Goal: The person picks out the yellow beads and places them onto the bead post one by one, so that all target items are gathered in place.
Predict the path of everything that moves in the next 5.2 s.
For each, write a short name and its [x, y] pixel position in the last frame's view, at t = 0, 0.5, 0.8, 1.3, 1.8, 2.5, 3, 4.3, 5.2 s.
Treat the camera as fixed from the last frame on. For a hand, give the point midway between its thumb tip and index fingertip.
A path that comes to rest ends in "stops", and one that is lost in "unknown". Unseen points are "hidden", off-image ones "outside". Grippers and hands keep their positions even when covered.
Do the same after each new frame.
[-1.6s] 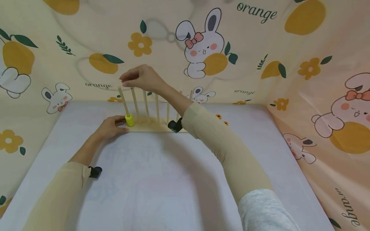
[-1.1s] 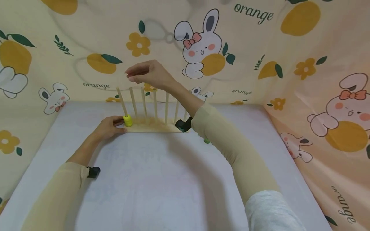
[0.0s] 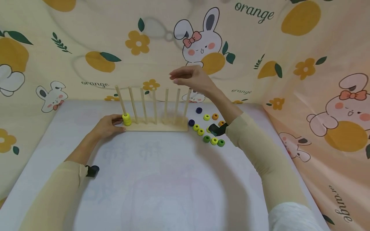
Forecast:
yellow bead: [206, 117] [206, 117] [206, 117] [206, 117] [206, 117] [206, 117] [205, 118] [203, 119] [206, 100]
right hand: [176, 78] [192, 82] [199, 87] [208, 97] [213, 104] [211, 113] [210, 115] [206, 117] [209, 99]

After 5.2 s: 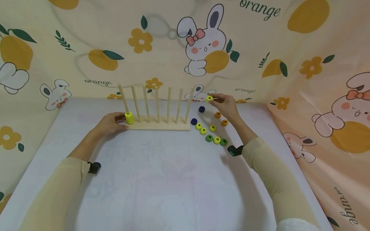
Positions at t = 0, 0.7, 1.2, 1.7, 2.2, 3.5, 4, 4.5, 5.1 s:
yellow bead: [209, 99] [206, 88] [198, 81] [186, 78] [170, 78] [132, 76] [122, 80] [118, 84] [128, 111]
right hand: [213, 98] [209, 88] [202, 83] [190, 79] [174, 78] [136, 78] [126, 80] [121, 84] [124, 84]

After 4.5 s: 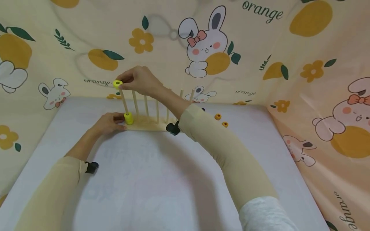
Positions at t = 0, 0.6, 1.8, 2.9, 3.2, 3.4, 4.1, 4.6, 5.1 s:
yellow bead: [118, 84] [127, 112] stops
right hand: [121, 84] [124, 85] [157, 76] [200, 95] [208, 105] [214, 111] [222, 130] [220, 138] [218, 141]

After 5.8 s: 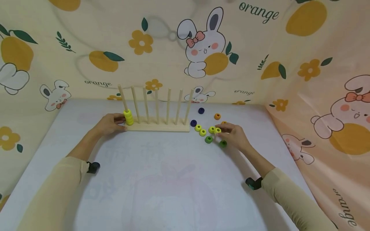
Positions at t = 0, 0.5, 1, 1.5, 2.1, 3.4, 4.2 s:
yellow bead: [217, 130] [217, 121] [214, 112] [209, 102] [201, 88] [166, 77] [140, 77]
right hand: [219, 131] [218, 121] [215, 112] [210, 103] [204, 89] [169, 78] [143, 78]

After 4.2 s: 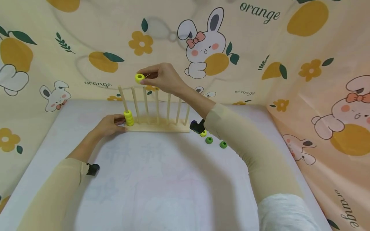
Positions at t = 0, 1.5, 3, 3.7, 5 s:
yellow bead: [140, 78] [119, 86] [127, 110] stops
right hand: [143, 79] [122, 87] [133, 75] [169, 70] [205, 90]

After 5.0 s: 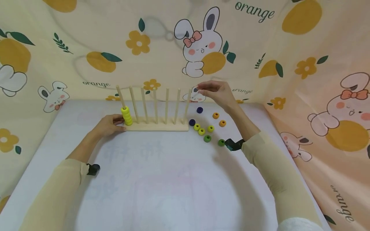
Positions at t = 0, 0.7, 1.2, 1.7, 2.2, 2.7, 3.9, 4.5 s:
yellow bead: [210, 129] [210, 129] [210, 129] [210, 129] [211, 129] [211, 126] [208, 102] [202, 89]
right hand: [202, 89] [217, 107] [217, 119] [216, 126] [213, 129] [214, 126] [211, 103] [205, 89]

